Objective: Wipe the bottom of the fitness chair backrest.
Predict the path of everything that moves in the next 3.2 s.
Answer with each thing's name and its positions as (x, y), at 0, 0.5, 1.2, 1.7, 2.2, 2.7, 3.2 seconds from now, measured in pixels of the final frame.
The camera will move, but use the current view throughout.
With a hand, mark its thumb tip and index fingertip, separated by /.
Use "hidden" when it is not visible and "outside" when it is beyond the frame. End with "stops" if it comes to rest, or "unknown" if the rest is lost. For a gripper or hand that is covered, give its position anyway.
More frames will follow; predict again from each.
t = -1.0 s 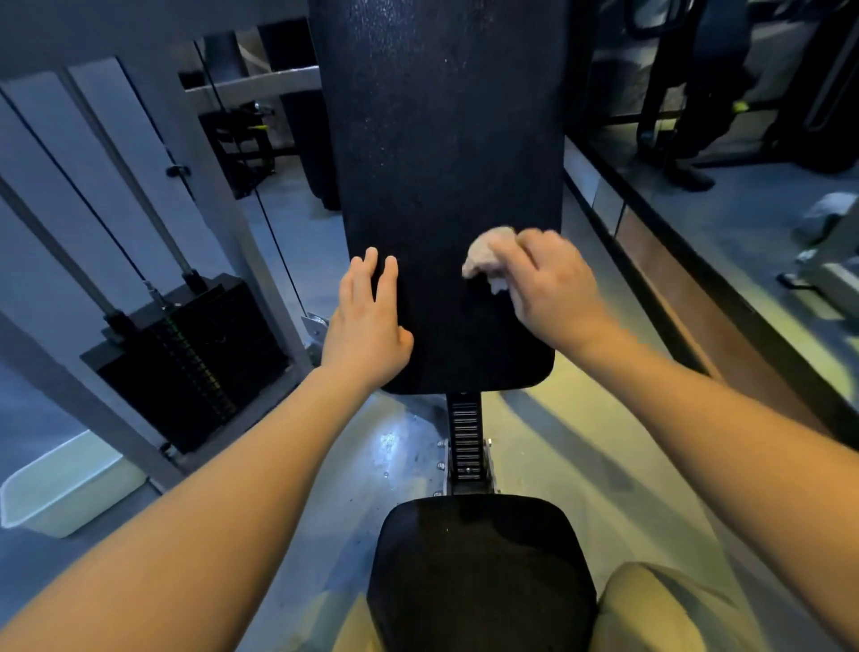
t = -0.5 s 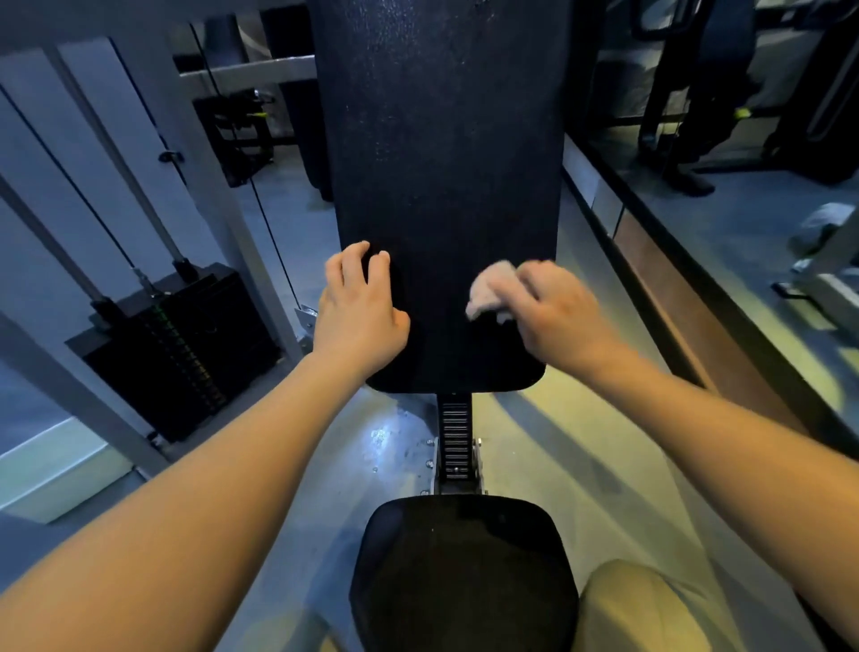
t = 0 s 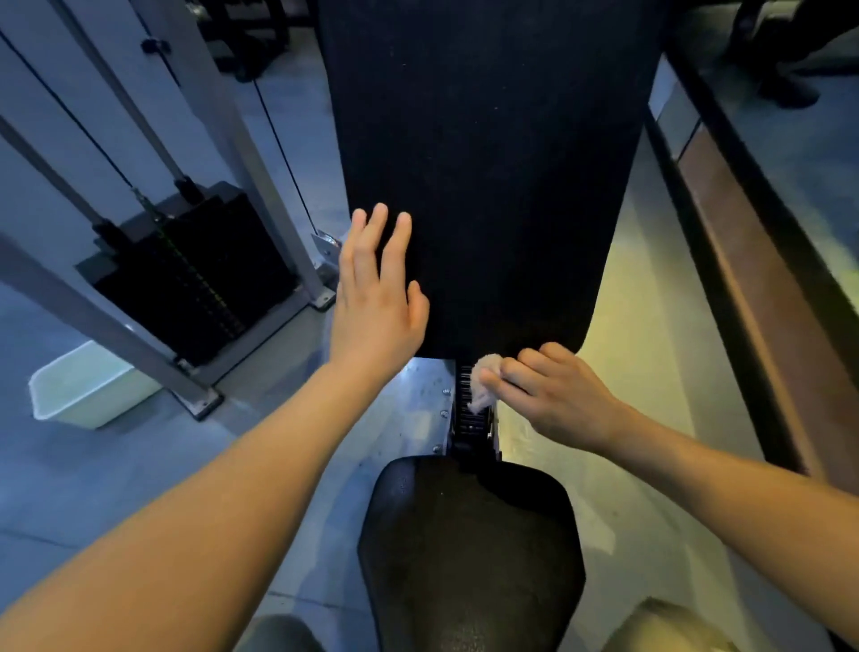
crumpled white wipe: (483, 380) (504, 338) hidden hidden hidden hidden outside
left hand: (406, 282)/(393, 217) (455, 340)/(472, 305) unknown
right hand: (524, 378)/(492, 366) (530, 372)/(530, 341) unknown

